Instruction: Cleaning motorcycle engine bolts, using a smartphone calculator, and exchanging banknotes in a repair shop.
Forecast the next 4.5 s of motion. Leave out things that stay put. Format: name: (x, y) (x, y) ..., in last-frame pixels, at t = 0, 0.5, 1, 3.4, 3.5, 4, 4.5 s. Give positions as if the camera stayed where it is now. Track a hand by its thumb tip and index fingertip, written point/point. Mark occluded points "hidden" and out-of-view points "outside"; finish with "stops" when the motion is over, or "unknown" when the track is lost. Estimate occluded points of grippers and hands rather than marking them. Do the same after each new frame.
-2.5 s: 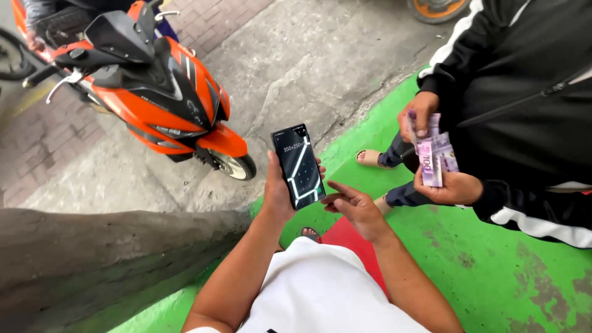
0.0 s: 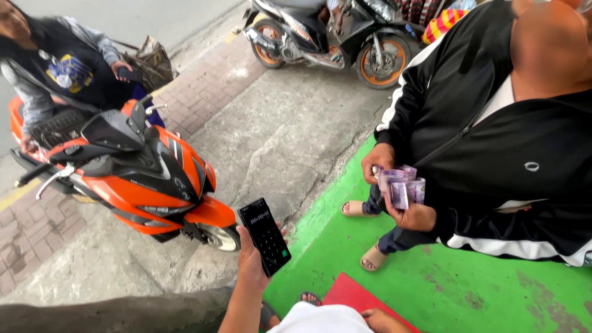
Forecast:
black smartphone: (265, 237) (262, 240) (262, 248) hidden hidden hidden hidden
left hand: (239, 229)/(273, 222) (236, 231)/(269, 222) (234, 236)/(269, 223) outside outside outside outside

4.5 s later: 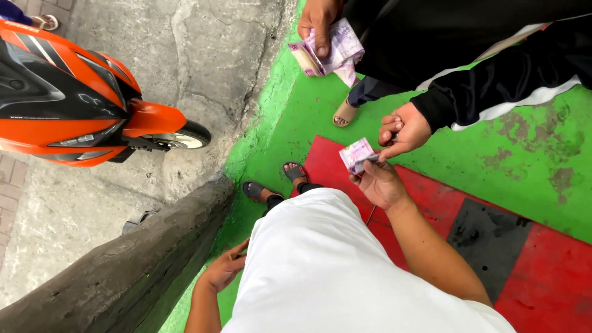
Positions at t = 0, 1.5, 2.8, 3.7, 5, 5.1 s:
bunch of purple banknotes: (358, 155) (285, 163) (301, 155) (284, 150) (276, 152) (279, 152)
left hand: (251, 255)/(252, 239) (299, 169)/(293, 151) (309, 149)/(311, 144) (289, 142)/(300, 140) (284, 144)/(291, 139) (288, 146)/(294, 141)
right hand: (364, 163)/(370, 154) (360, 151)/(344, 154) (345, 152)/(336, 155) (371, 149)/(331, 145) (365, 146)/(334, 138) (365, 140)/(339, 140)

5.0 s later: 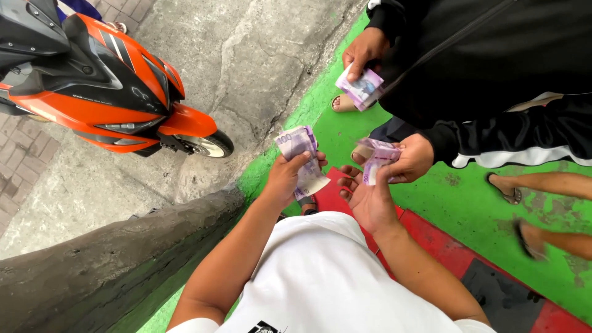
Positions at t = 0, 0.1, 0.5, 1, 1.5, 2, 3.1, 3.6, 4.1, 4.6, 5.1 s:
bunch of purple banknotes: (302, 160) (305, 161) (321, 175) (314, 160) (302, 158) (314, 165) (309, 166) (302, 165) (293, 168) (273, 178) (260, 188)
left hand: (311, 155)/(318, 151) (314, 157)/(321, 154) (336, 166)/(339, 173) (324, 156)/(328, 152) (312, 154)/(317, 148) (326, 169)/(330, 163) (313, 153)/(323, 158) (303, 148)/(313, 147) (291, 145)/(305, 149) (268, 157)/(260, 134) (256, 164)/(266, 162)
right hand: (386, 168)/(357, 158) (385, 164)/(362, 161) (360, 155)/(340, 168) (323, 177)/(315, 201) (383, 198)/(346, 164) (355, 180)/(330, 192) (305, 187)/(322, 203) (307, 181)/(312, 196) (303, 189)/(311, 200) (330, 182)/(326, 190) (330, 182)/(330, 188)

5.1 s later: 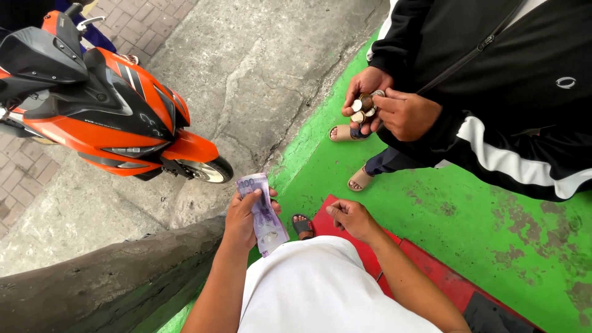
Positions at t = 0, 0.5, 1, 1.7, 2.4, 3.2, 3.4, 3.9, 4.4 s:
bunch of purple banknotes: (262, 213) (259, 215) (260, 215) (260, 218) (257, 220) (259, 221) (258, 221) (255, 223) (252, 223)
left hand: (260, 190)/(268, 188) (258, 192)/(266, 192) (260, 192)/(266, 192) (259, 195)/(265, 195) (257, 198)/(265, 198) (258, 198)/(267, 200) (257, 199)/(264, 200) (254, 201)/(261, 203) (250, 201)/(257, 202)
right hand: (329, 209)/(329, 215) (329, 209)/(329, 213) (330, 208)/(329, 213) (331, 208)/(330, 213) (332, 208)/(330, 213) (377, 180)/(354, 178) (373, 180)/(355, 179) (367, 178)/(344, 176) (378, 172)/(349, 171)

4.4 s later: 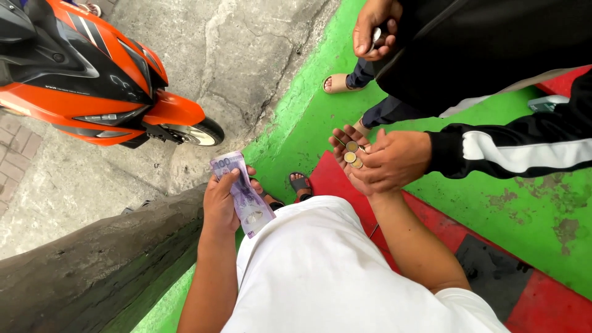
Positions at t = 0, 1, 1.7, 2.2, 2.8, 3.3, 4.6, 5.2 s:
bunch of purple banknotes: (242, 192) (228, 228) outside outside outside outside hidden outside
small handful of coins: (352, 154) (318, 165) hidden hidden hidden hidden hidden hidden
left hand: (238, 170)/(245, 170) (226, 213)/(229, 207) outside outside outside outside unknown
right hand: (378, 127)/(345, 128) (313, 142)/(300, 150) (292, 191)/(293, 197) outside outside outside unknown

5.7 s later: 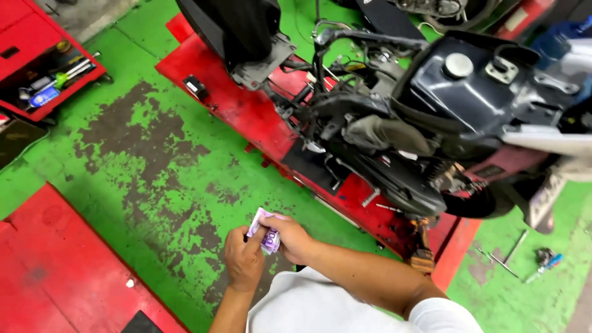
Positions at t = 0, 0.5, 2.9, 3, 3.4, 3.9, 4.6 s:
bunch of purple banknotes: (265, 231) (213, 173) hidden hidden (83, 35) (43, 24) (31, 37)
left hand: (253, 234)/(265, 225) (206, 177)/(201, 171) (81, 42)/(85, 48) (69, 32)/(80, 40) (60, 13)/(73, 21) (38, 10)/(49, 18) (28, 20)/(33, 24)
right hand: (260, 218)/(262, 221) (209, 167)/(207, 168) unknown

